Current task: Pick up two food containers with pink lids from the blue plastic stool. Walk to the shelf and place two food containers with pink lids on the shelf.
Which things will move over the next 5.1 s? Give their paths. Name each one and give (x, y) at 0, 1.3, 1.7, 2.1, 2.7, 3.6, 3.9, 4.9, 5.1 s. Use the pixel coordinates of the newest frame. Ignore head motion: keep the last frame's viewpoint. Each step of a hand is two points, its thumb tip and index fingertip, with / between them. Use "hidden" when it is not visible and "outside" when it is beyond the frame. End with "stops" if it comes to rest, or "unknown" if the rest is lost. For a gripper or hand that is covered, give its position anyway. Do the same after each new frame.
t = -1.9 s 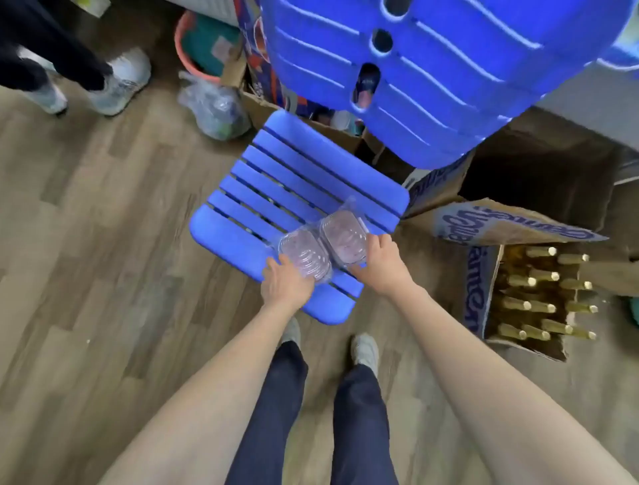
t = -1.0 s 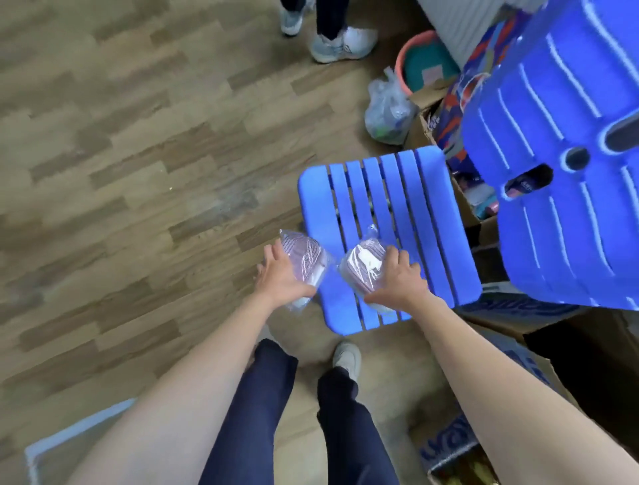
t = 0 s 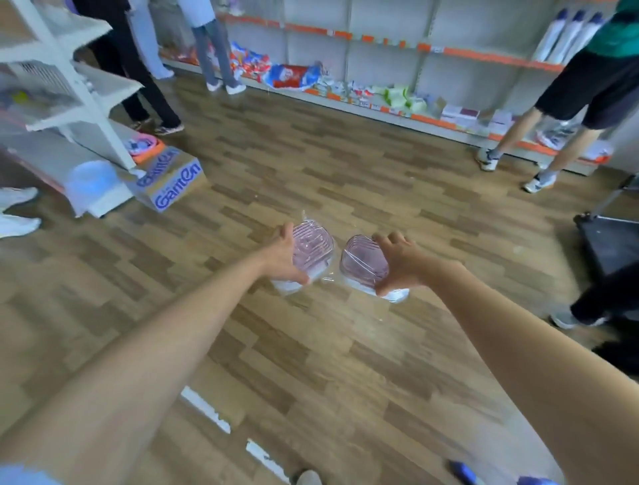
pink-lidded food container: (308, 253) (309, 81) (305, 47) (312, 34) (301, 11) outside outside outside (283, 7)
pink-lidded food container: (367, 265) (351, 81) (338, 47) (341, 35) (326, 9) outside outside (291, 5) (294, 10)
left hand: (311, 278)/(290, 226) (310, 101)/(297, 82) (307, 65)/(296, 51) (311, 51)/(305, 38) (301, 24)/(293, 16) outside outside (275, 10)/(278, 6) (281, 15)/(285, 12)
right hand: (376, 292)/(372, 236) (355, 101)/(355, 76) (344, 64)/(341, 45) (345, 51)/(343, 35) (330, 22)/(328, 9) (300, 2)/outside outside (292, 15)/(299, 11) (295, 19)/(301, 16)

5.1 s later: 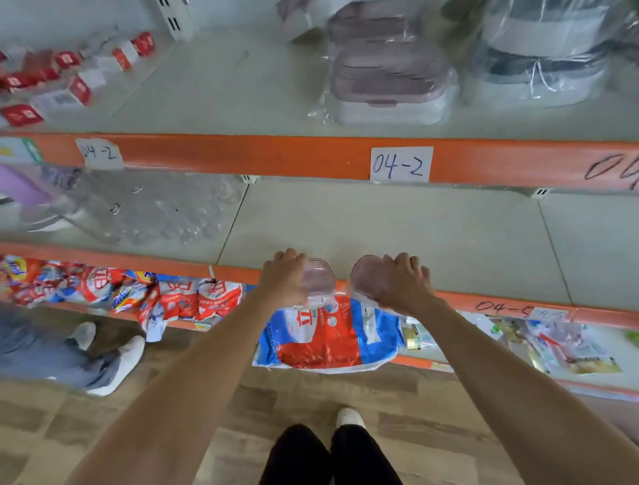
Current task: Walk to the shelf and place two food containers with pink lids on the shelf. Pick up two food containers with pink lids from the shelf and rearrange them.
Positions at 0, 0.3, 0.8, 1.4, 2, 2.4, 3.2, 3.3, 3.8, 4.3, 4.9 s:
pink-lidded food container: (310, 283) (309, 254) (288, 208) stops
pink-lidded food container: (374, 281) (358, 256) (335, 211) stops
pink-lidded food container: (389, 82) (389, 82) (389, 82) (389, 82) (389, 82) (389, 82) (406, 85) (403, 88) (349, 80) (250, 90) (246, 72)
blue-lidded food container: (547, 22) (547, 22) (547, 22) (547, 22) (547, 22) (547, 22) (547, 22) outside (432, 18) (356, 71) (352, 60)
left hand: (300, 295)/(303, 260) (294, 262)/(305, 243) (291, 225)/(288, 200) (296, 260)/(295, 259) (304, 257)/(303, 257) (294, 176)/(286, 186) (407, 107)/(410, 48) (407, 109)/(412, 43) (357, 114)/(354, 36) (262, 123)/(247, 50) (253, 118)/(231, 15)
right hand: (372, 294)/(385, 256) (374, 264)/(365, 245) (333, 226)/(340, 206) (335, 259)/(334, 255) (375, 272)/(371, 270) (383, 203)/(378, 201) (509, 6)/outside (493, 17)/outside (418, 36)/outside (346, 98)/(369, 49) (335, 102)/(365, 28)

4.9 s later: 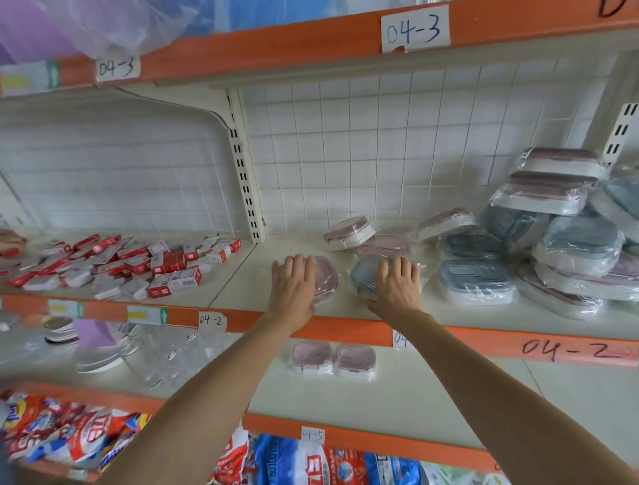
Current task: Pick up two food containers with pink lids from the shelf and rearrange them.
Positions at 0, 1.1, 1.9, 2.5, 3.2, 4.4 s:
pink-lidded food container: (313, 279) (303, 439) (306, 390) stops
blue-lidded food container: (375, 276) (359, 452) (356, 390) stops
pink-lidded food container: (382, 247) (382, 247) (382, 247) (382, 247) (382, 247) (374, 261)
left hand: (314, 304)/(310, 254) (296, 462)/(303, 407) (312, 420)/(312, 385) (299, 430)/(301, 432) (334, 307)/(338, 313) (355, 256)/(350, 223)
right hand: (366, 297)/(381, 261) (353, 480)/(360, 427) (348, 419)/(353, 389) (349, 436)/(347, 422) (389, 328)/(377, 311) (369, 274)/(385, 243)

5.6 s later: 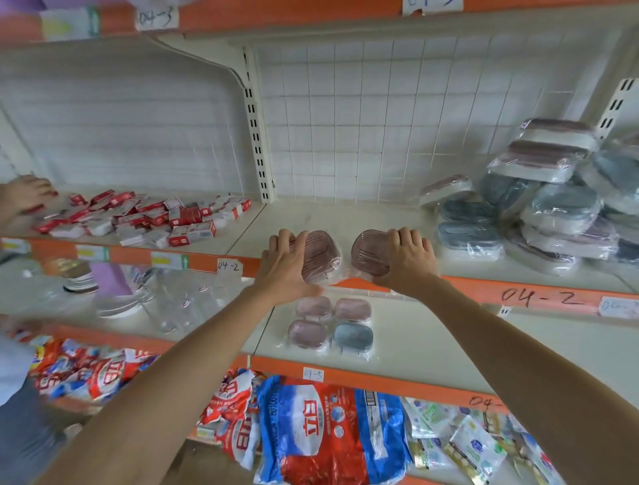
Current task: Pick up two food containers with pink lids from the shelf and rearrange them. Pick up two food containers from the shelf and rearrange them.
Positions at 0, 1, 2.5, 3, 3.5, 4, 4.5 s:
pink-lidded food container: (316, 256) (305, 337) (310, 301) stops
pink-lidded food container: (375, 254) (351, 354) (352, 306) stops
pink-lidded food container: (445, 189) (445, 189) (445, 189) (445, 189) (445, 189) (453, 189) (409, 203)
blue-lidded food container: (469, 240) (469, 240) (469, 240) (469, 240) (469, 240) (453, 240) (446, 239)
left hand: (326, 292)/(304, 232) (310, 363)/(299, 319) (321, 364)/(322, 354) (348, 300)/(347, 302) (415, 229)/(411, 219) (436, 202)/(439, 176) (397, 207)/(403, 193)
right hand: (368, 274)/(390, 236) (347, 369)/(363, 334) (347, 367)/(351, 349) (387, 324)/(392, 298) (449, 255)/(453, 226) (444, 255)/(458, 215) (427, 250)/(454, 220)

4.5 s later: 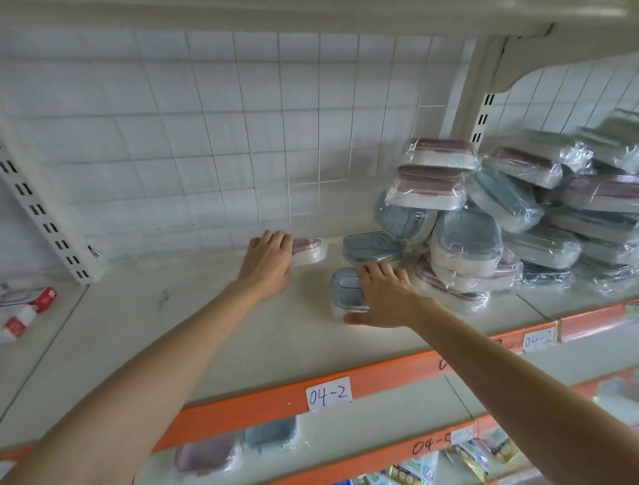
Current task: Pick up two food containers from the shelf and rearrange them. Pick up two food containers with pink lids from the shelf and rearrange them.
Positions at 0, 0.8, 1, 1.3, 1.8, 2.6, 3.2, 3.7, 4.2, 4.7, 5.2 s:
pink-lidded food container: (302, 251) (221, 319) (212, 325) (179, 347) outside (212, 432) (206, 440) stops
blue-lidded food container: (354, 292) (289, 303) (281, 308) (269, 322) outside (259, 412) (270, 419) stops
left hand: (288, 260)/(292, 240) (225, 350)/(205, 295) (217, 360)/(193, 305) (191, 387)/(145, 326) outside (216, 451)/(208, 409) outside/(211, 473) outside (366, 339)/(360, 345) (444, 200)/(438, 195) (441, 166)/(441, 121)
right hand: (338, 316)/(358, 264) (279, 329)/(291, 280) (275, 336)/(285, 282) (266, 364)/(282, 296) outside (256, 431)/(261, 395) (257, 478)/(261, 435) outside (450, 331)/(433, 303) (485, 218)/(475, 197) (484, 192)/(476, 178)

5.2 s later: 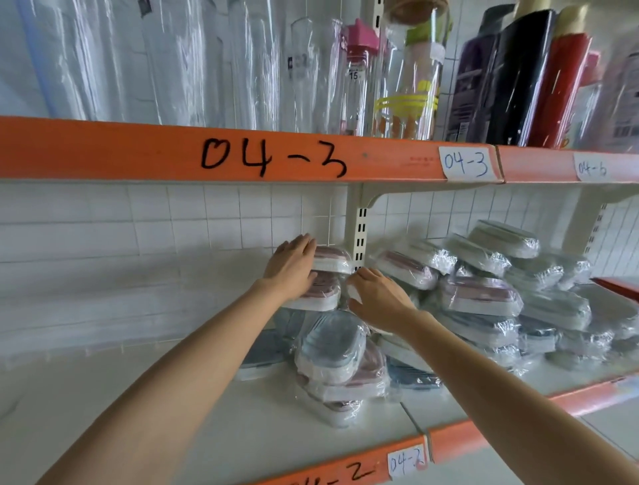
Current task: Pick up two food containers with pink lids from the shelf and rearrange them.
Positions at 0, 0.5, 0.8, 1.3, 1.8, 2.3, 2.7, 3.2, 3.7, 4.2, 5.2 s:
pink-lidded food container: (327, 260) (303, 238) (254, 257) (79, 384) (82, 418) (86, 424) (38, 473) outside outside outside outside
pink-lidded food container: (316, 292) (302, 288) (291, 285) (174, 364) (162, 402) (163, 401) (154, 438) outside outside outside outside
left hand: (316, 269)/(314, 231) (289, 253)/(279, 224) (239, 272)/(229, 241) (78, 408)/(59, 372) (95, 437)/(58, 388) (109, 444)/(54, 409) outside outside outside outside outside
right hand: (346, 296)/(344, 281) (303, 302)/(305, 268) (290, 300)/(291, 267) (179, 380)/(172, 344) (150, 435)/(173, 366) (154, 430)/(178, 365) outside/(166, 383) outside outside outside outside

